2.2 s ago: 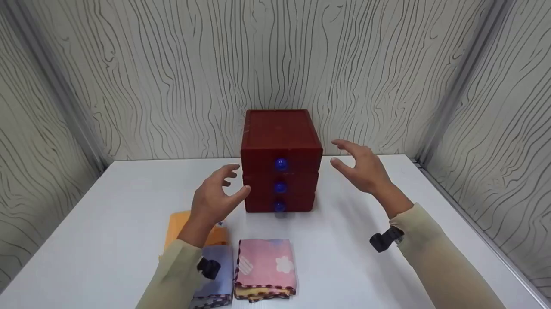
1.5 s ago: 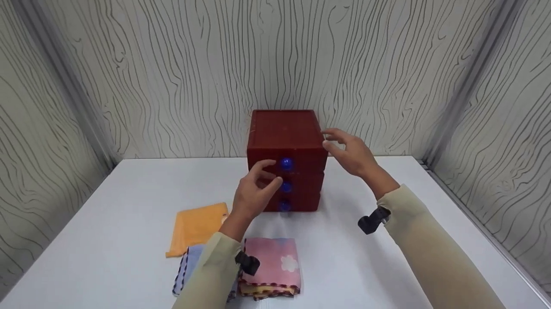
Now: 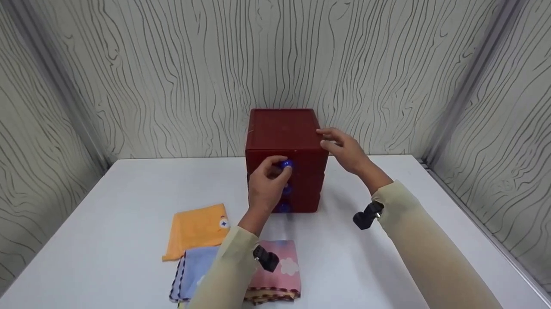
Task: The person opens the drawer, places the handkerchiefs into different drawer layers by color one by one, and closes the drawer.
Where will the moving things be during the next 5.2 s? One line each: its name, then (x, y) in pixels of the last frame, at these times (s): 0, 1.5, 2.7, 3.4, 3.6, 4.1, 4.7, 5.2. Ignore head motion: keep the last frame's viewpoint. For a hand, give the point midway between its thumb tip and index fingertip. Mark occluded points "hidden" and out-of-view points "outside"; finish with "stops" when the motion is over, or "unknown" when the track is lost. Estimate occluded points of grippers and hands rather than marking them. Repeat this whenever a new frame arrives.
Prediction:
red drawer with blue knob: (289, 160) (291, 181) (293, 193) stops
pink handkerchief: (276, 273) (276, 273) (276, 273) (276, 273) (276, 273) (270, 249) stops
left hand: (296, 171) (301, 201) (308, 237) (315, 291) (313, 298) (310, 298) (306, 295) (305, 298)

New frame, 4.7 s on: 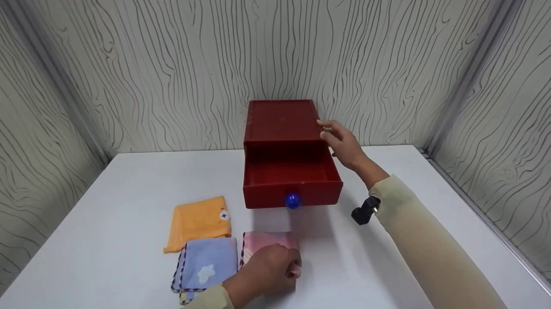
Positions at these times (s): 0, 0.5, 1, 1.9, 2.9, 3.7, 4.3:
pink handkerchief: (269, 239) (268, 240) (266, 237) (284, 247) (291, 233) (281, 144) (300, 143)
left hand: (306, 284) (305, 287) (304, 277) (287, 257) (282, 227) (270, 143) (298, 141)

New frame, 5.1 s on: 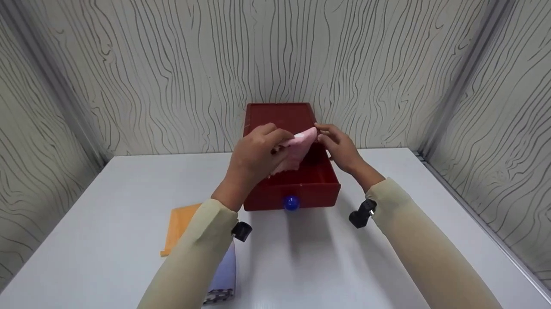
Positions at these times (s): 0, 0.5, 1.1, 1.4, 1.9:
pink handkerchief: (295, 150) (308, 149) (303, 165) (298, 162) (297, 167)
left hand: (298, 152) (305, 162) (300, 171) (295, 171) (302, 175)

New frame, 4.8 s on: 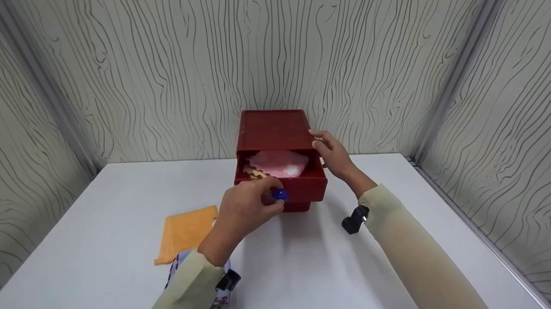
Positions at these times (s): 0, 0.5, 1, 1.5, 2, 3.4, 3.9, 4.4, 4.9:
red drawer with blue knob: (285, 183) (284, 177) (283, 167) (283, 161) (278, 161) stops
red drawer with blue knob: (287, 203) (287, 203) (287, 203) (287, 203) (287, 203) (279, 183) (279, 183) (281, 185) (282, 191)
left hand: (288, 204) (287, 194) (287, 182) (287, 174) (286, 172) (285, 194) (287, 194) (287, 197) (288, 207)

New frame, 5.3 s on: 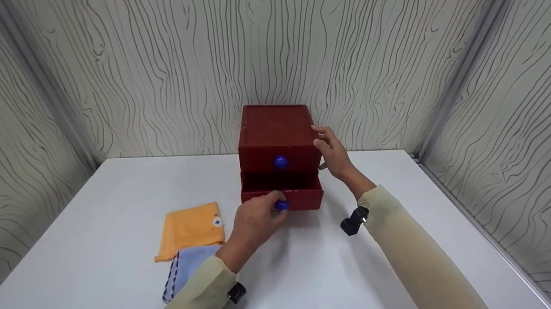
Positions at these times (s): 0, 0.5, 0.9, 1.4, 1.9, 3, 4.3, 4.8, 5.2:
red drawer with blue knob: (285, 193) (283, 198) (285, 205) (286, 210) stops
orange handkerchief: (190, 228) (190, 228) (190, 228) (190, 228) (190, 228) (190, 228) (187, 214) stops
left hand: (293, 212) (294, 221) (296, 230) (298, 239) (298, 242) (236, 225) (227, 239) stops

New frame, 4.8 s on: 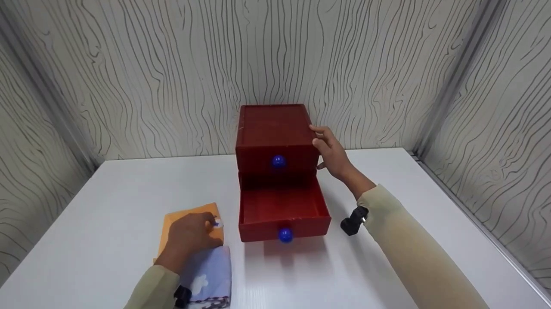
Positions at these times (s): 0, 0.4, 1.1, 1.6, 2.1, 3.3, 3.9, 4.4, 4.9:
orange handkerchief: (185, 215) (187, 213) (203, 208) (209, 196) (212, 184) (255, 196) (288, 196) (295, 188) (291, 189)
left hand: (226, 241) (223, 240) (217, 224) (213, 212) (210, 199) (260, 203) (290, 205) (296, 199) (292, 198)

